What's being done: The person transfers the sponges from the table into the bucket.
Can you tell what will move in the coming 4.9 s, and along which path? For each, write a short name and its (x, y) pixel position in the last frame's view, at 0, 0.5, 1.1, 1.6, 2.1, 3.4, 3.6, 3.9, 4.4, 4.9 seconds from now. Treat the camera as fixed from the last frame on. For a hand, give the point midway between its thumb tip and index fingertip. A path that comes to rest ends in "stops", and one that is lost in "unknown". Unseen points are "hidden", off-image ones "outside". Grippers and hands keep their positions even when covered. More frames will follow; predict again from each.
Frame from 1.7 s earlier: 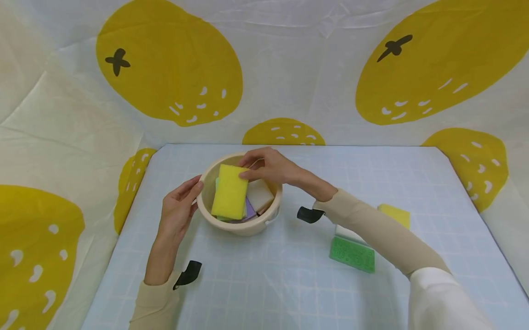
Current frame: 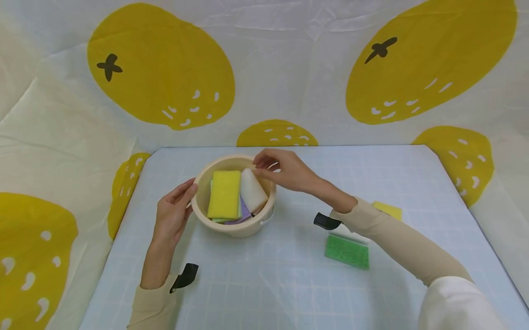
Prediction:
white sponge: (348, 233) (348, 233) (348, 233) (348, 233) (348, 233) (350, 227) (350, 228) (350, 227) (335, 215) (320, 204)
right hand: (254, 170) (269, 173) (291, 179) (310, 185) (325, 196) (336, 221) (337, 220) (339, 219) (335, 203) (328, 189)

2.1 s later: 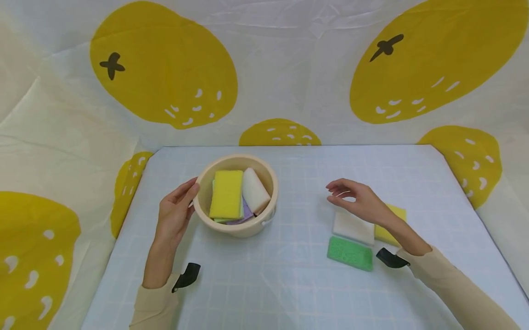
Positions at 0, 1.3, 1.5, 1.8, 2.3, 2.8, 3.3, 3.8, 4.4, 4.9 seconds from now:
white sponge: (354, 227) (354, 229) (354, 229) (354, 228) (339, 216) (324, 205) (310, 194) (290, 184) (266, 180) (255, 183)
right hand: (329, 196) (340, 222) (340, 221) (342, 219) (338, 204) (331, 189) (316, 174) (299, 165) (275, 163) (260, 168)

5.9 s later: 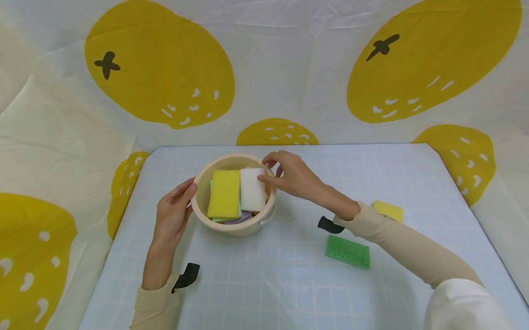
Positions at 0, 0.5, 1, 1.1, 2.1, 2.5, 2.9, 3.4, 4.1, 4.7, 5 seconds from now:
dark green sponge: (347, 251) (347, 251) (347, 251) (347, 251) (347, 251) (347, 251) (347, 251) (348, 254) (336, 246) (322, 229) (313, 219)
right hand: (260, 174) (277, 174) (300, 182) (307, 186) (334, 225) (335, 238) (334, 247) (333, 246) (331, 233) (321, 214) (315, 203)

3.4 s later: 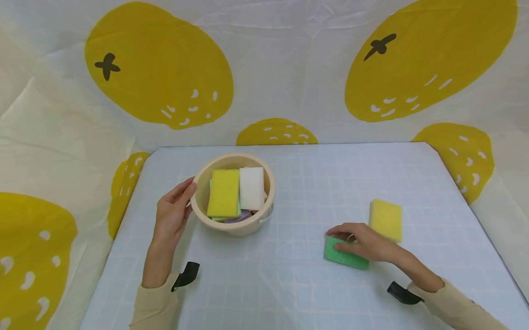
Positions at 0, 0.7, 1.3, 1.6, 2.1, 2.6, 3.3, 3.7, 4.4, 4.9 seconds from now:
dark green sponge: (346, 252) (334, 245) (320, 228) (311, 218) (294, 203) (273, 192) (245, 182) (230, 183) (217, 190) (218, 193)
right hand: (331, 244) (330, 232) (320, 212) (313, 201) (297, 184) (278, 174) (252, 166) (236, 168) (219, 174) (222, 173)

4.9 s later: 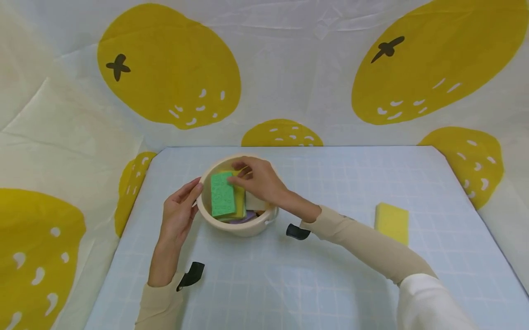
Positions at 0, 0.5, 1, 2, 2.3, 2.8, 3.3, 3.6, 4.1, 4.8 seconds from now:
right hand: (228, 174) (246, 174) (266, 173) (316, 173) (331, 174) (355, 181) (376, 191) (388, 196) (400, 205) (402, 214)

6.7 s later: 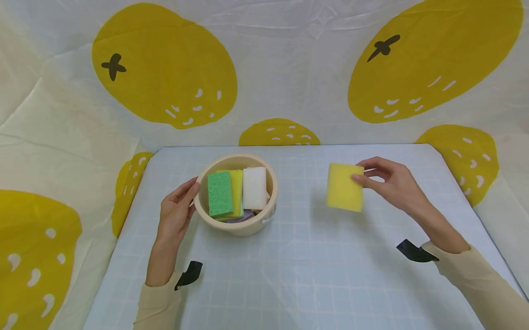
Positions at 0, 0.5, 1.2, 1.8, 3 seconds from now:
pale yellow wide sponge: (345, 187) (329, 181) (297, 176) (267, 177) (245, 188)
right hand: (357, 174) (340, 167) (306, 161) (276, 161) (248, 173)

